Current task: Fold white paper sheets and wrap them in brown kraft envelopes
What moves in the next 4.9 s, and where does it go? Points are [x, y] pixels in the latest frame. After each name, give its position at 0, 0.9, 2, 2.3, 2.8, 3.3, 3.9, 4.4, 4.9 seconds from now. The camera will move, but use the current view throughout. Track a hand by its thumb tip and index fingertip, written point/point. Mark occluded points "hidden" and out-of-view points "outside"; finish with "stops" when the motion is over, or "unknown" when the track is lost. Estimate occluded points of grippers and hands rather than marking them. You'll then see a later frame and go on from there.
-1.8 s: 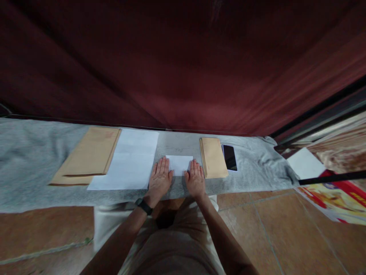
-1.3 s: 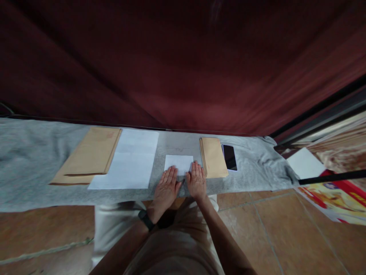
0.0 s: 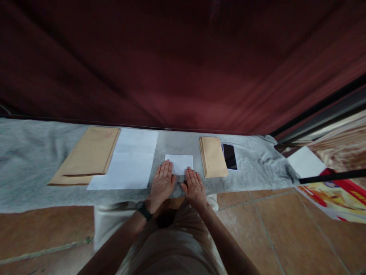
folded white paper sheet: [179, 164] [179, 164] [179, 164] [179, 164] [178, 166] [178, 165] [176, 171] [176, 168] [175, 163]
left hand: [173, 176]/[171, 164] [188, 169]/[190, 158] [178, 187]/[175, 174] [169, 181]/[168, 171] [168, 169]/[167, 163] [171, 165]/[170, 171] [170, 166]/[169, 170] [166, 164]/[167, 170] [168, 166]/[169, 164]
right hand: [183, 184]/[186, 170] [191, 185]/[185, 176] [187, 172]/[181, 165] [182, 173]/[179, 164] [184, 171]/[185, 161] [182, 176]/[176, 165] [185, 165]/[182, 164] [192, 160]/[189, 158] [193, 166]/[196, 157]

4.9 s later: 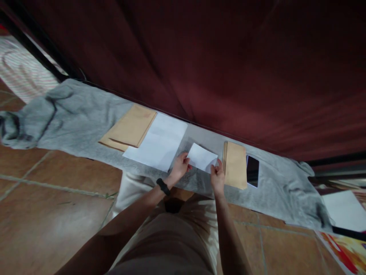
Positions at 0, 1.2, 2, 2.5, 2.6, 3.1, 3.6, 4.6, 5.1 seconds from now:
brown kraft envelope: [134, 126] [134, 126] [158, 127] [187, 149] [190, 149] [200, 154] [180, 138] [177, 150] [179, 156]
left hand: [190, 158]/[191, 157] [137, 135]/[123, 127] [147, 138]/[152, 131] [177, 156]/[181, 153] [180, 156]/[184, 155] [184, 159]/[192, 154] [182, 151]/[181, 148] [182, 161]/[180, 158] [184, 182]/[184, 184]
right hand: [213, 166]/[218, 159] [210, 167]/[213, 161] [210, 167]/[212, 161] [210, 168]/[212, 162] [210, 169]/[211, 162] [205, 168]/[202, 165] [195, 162]/[195, 155] [190, 167]/[189, 165] [194, 167]/[193, 164]

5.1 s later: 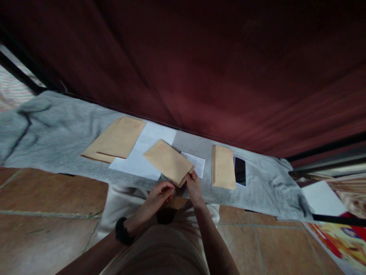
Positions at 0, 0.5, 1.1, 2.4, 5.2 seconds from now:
brown kraft envelope: [169, 163] [163, 168] [160, 169] [172, 174] [174, 176]
left hand: [175, 189]/[175, 191] [166, 186]/[177, 162] [167, 183]/[175, 160] [172, 183]/[191, 170] [168, 184]/[182, 167]
right hand: [185, 173]/[183, 169] [184, 177]/[180, 169] [182, 177]/[180, 174] [188, 181]/[188, 177] unknown

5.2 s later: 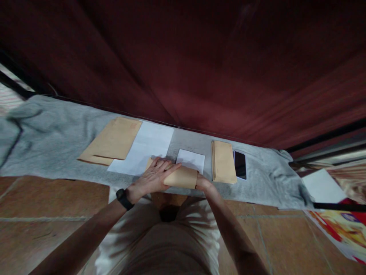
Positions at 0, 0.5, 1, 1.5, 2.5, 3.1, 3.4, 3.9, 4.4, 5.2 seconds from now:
brown kraft envelope: [173, 174] [169, 176] [164, 174] [163, 171] [161, 168] [154, 163] [159, 163] [162, 164] [154, 157] [154, 157]
left hand: [168, 183]/[180, 165] [174, 188]/[188, 171] [172, 185]/[185, 168] [170, 182]/[180, 161] [170, 178]/[178, 157] [164, 172]/[169, 151] [168, 173]/[175, 152] [162, 176]/[169, 153] [155, 169]/[160, 146] [154, 170]/[158, 147]

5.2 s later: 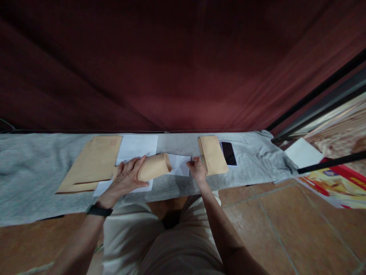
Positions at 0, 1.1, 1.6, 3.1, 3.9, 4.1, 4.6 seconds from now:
folded white paper sheet: [178, 165] [175, 166] [179, 164] [188, 171] [188, 165] [189, 164] [184, 166]
left hand: [145, 182]/[144, 158] [150, 181]/[147, 157] [150, 183]/[147, 159] [154, 184]/[149, 158] stops
right hand: [189, 164]/[191, 161] [188, 162]/[186, 160] [189, 161]/[190, 161] [198, 173]/[197, 173] [197, 168]/[196, 168] [199, 167]/[197, 166] [193, 167]/[192, 165]

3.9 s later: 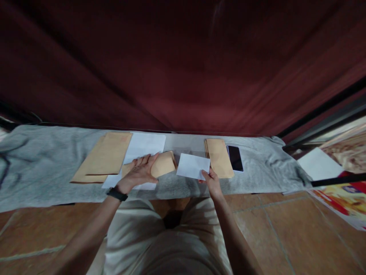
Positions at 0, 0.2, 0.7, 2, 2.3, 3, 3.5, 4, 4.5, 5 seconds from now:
folded white paper sheet: [193, 167] [194, 165] [188, 167] [185, 164] [185, 164] hidden hidden hidden hidden hidden
brown kraft envelope: [149, 167] [151, 167] [151, 170] [161, 172] [162, 172] [165, 170] [173, 155] [182, 155] [180, 161] [180, 161]
left hand: [156, 181]/[157, 155] [157, 179]/[158, 154] [158, 181]/[158, 157] [166, 184]/[168, 159] [166, 185]/[169, 160] [168, 183]/[171, 161] [183, 176]/[181, 173] [182, 174]/[178, 171] [172, 173]/[171, 171] [189, 153]/[192, 145]
right hand: [202, 171]/[201, 170] [204, 170]/[202, 168] [198, 169]/[197, 167] [183, 170]/[181, 174] [185, 170]/[183, 173] unknown

